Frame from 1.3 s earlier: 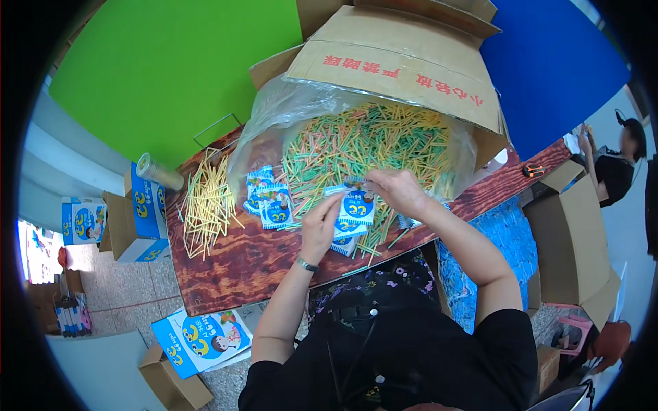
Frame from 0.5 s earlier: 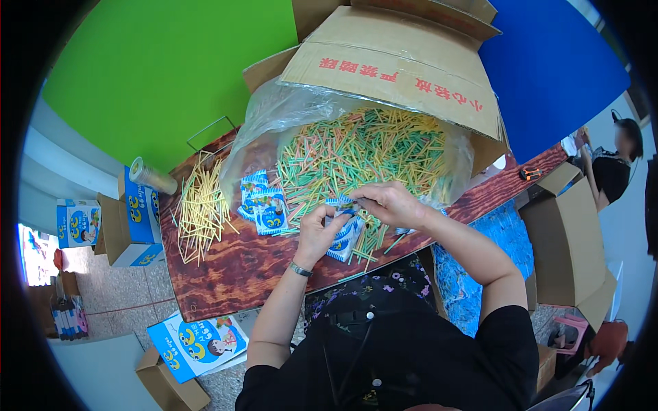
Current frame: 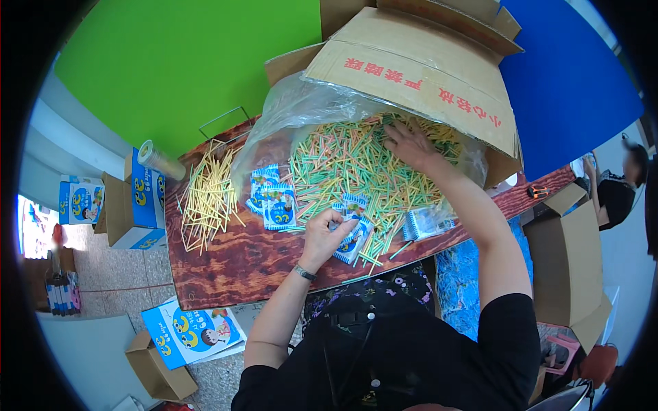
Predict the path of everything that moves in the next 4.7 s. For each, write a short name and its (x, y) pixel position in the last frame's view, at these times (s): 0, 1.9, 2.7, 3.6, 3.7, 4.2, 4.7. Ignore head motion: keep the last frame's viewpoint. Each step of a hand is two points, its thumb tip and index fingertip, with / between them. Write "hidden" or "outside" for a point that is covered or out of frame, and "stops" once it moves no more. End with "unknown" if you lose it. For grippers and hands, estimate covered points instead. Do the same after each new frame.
blue candy packet: (350, 209) (342, 201) (343, 201) (342, 223) (342, 224) (344, 220) (333, 229)
bunch of colored candy straws: hidden (371, 189) (361, 192) (354, 231) (350, 234) hidden hidden
left hand: (354, 222)/(342, 225) (348, 214)/(337, 208) (349, 213)/(345, 202) (334, 234)/(342, 222) (337, 235)/(343, 223) (346, 237)/(345, 224) (330, 242)/(329, 227)
right hand: (397, 148)/(392, 140) (387, 196)/(389, 187) (383, 192)/(391, 185) (374, 241)/(365, 235) (376, 243)/(363, 241) (373, 237)/(365, 232) (357, 237)/(339, 221)

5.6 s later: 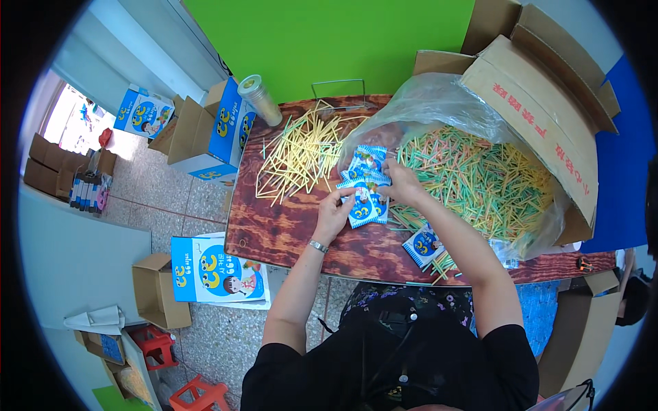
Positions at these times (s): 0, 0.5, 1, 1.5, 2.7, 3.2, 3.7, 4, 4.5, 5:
blue candy packet: (357, 200) (345, 207) (353, 223) (374, 212) (363, 188) stops
blue candy packet: (425, 246) (425, 246) (425, 246) (425, 246) (434, 230) (438, 225) (443, 213) (445, 209) (451, 216) (459, 212)
blue candy packet: (377, 199) (369, 185) (371, 181) (373, 174) hidden hidden hidden hidden hidden hidden
bunch of colored candy straws: hidden hidden hidden hidden hidden (505, 169) (491, 195) (478, 202) (464, 211) hidden
left hand: (353, 199)/(354, 191) (345, 198)/(345, 180) (351, 211)/(349, 195) (373, 207)/(354, 169) (433, 239)/(429, 234) (437, 236)/(427, 234) (440, 225)/(435, 219) (443, 223)/(436, 215) (447, 222)/(444, 213) (461, 220)/(456, 208)
right hand: (380, 187)/(386, 166) (379, 168)/(382, 162) (376, 163)/(379, 158) (394, 182)/(393, 168) (507, 181)/(507, 176) (498, 174)/(499, 174) (491, 200)/(488, 201) (487, 213)/(486, 203) (483, 215)/(483, 215) (489, 204)/(488, 201)

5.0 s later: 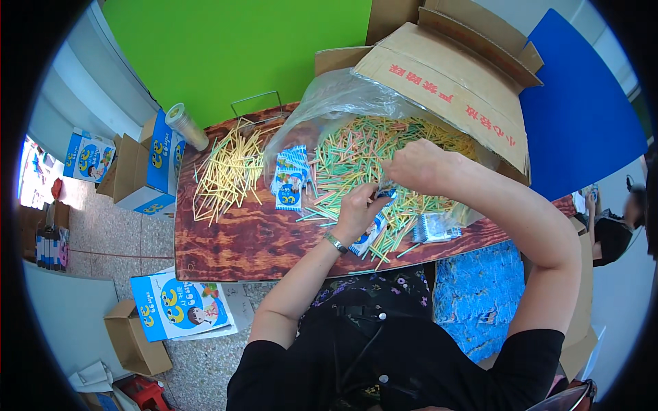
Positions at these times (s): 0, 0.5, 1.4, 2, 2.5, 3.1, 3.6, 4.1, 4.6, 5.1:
blue candy packet: (382, 194) (368, 196) (287, 200) stops
blue candy packet: (369, 234) (369, 234) (361, 219) (368, 215) (371, 214) (370, 215) (372, 207) (372, 198) (374, 196) (375, 189)
bunch of colored candy straws: hidden hidden hidden hidden hidden hidden (434, 152) (400, 182) (384, 190) (381, 183)
left hand: (386, 201)/(379, 191) (367, 202)/(361, 190) (289, 197)/(274, 186) (369, 226)/(369, 224) (372, 225)/(357, 224) (374, 226)/(358, 227) (374, 218)/(361, 218) (366, 208)/(357, 204) (357, 205)/(355, 200) (367, 199)/(362, 186)
right hand: (407, 178)/(406, 176) (391, 191)/(386, 186) (379, 212)/(378, 204) (379, 217)/(382, 204) (402, 206)/(395, 195) (446, 162)/(450, 159) (436, 162)/(435, 157) (404, 191)/(405, 187) (405, 194)/(408, 193) (388, 186)/(375, 162)

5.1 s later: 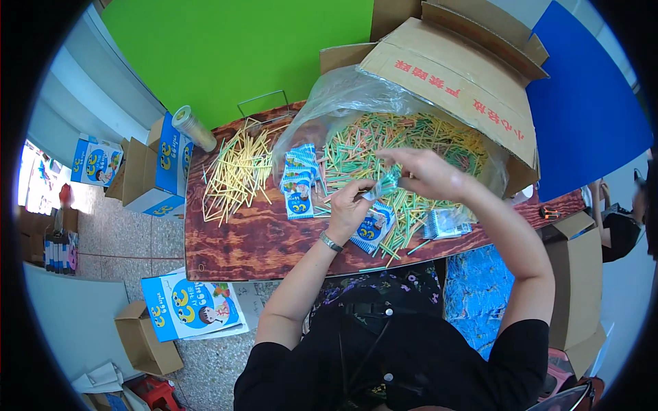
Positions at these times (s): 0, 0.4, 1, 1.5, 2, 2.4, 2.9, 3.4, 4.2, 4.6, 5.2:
blue candy packet: (383, 186) (352, 196) (295, 205) stops
blue candy packet: (373, 227) (373, 227) (371, 220) (379, 213) (384, 209) (395, 205) (375, 200) (377, 197) (368, 198) (381, 196) (380, 188)
bunch of colored candy straws: hidden hidden hidden hidden hidden hidden hidden (432, 153) (390, 188) (391, 189) (388, 181)
left hand: (376, 196)/(371, 184) (343, 204)/(341, 197) (287, 197)/(280, 194) (379, 210)/(371, 190) (385, 214)/(373, 215) (397, 212)/(381, 214) (377, 207)/(370, 208) (377, 204)/(366, 204) (370, 200)/(361, 196) (369, 203)/(371, 192) (378, 201)/(372, 184)
right hand: (397, 182)/(382, 159) (371, 197)/(357, 176) (384, 208)/(383, 197) (396, 200)/(394, 194) (398, 207)/(394, 199) (469, 161)/(470, 154) (452, 157)/(451, 148) (430, 158)/(427, 167) (406, 196)/(417, 194) (405, 198)/(414, 191) (397, 192)/(374, 156)

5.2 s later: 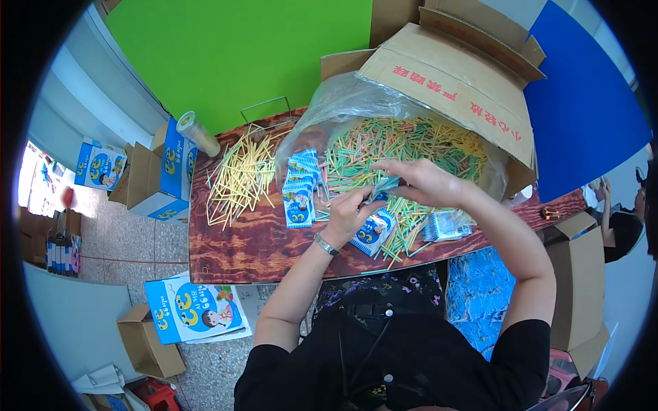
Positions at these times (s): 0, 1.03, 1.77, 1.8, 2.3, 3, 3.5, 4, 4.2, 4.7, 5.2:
blue candy packet: (380, 191) (300, 213) stops
blue candy packet: (372, 230) (371, 228) (377, 218) (377, 218) (384, 209) (385, 202) (371, 202) (386, 177) (381, 182) (372, 194) (377, 198)
bunch of colored candy straws: hidden hidden hidden hidden hidden hidden (445, 150) (410, 182) (407, 183) (402, 177) (390, 191)
left hand: (379, 204)/(373, 188) (291, 206)/(291, 205) (371, 218)/(367, 199) (371, 217)/(366, 200) (378, 212)/(374, 205) (386, 212)/(373, 216) (373, 208)/(372, 204) (388, 181)/(393, 176) (385, 185)/(390, 181) (372, 204)/(365, 204) (366, 205)/(363, 201)
right hand: (397, 195)/(374, 160) (374, 209)/(376, 195) (398, 211)/(390, 199) (398, 210)/(390, 198) (392, 205)/(394, 198) (449, 174)/(447, 165) (444, 163)/(447, 162) (404, 191)/(402, 196) (402, 192)/(404, 199) (407, 186)/(414, 186) (402, 198)/(415, 194)

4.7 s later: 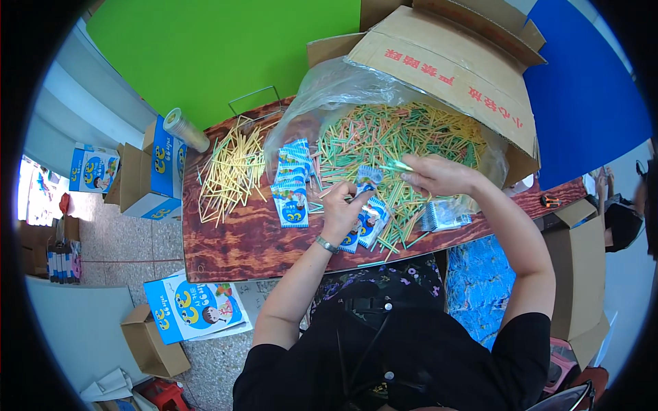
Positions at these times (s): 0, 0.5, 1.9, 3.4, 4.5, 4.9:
blue candy packet: (366, 184) (371, 188) (295, 210) (290, 214) stops
blue candy packet: (372, 222) (372, 222) (372, 222) (379, 207) (378, 206) (375, 202)
bunch of colored candy straws: (398, 166) (385, 181) hidden hidden hidden hidden
left hand: (367, 195)/(359, 194) (361, 195)/(358, 192) (299, 214)/(296, 211) (379, 215)/(366, 216) stops
right hand: (403, 175)/(410, 175) (398, 189)/(411, 183) (377, 203)/(376, 189) (437, 176)/(441, 160) (444, 147)/(441, 138) (433, 142)/(430, 149)

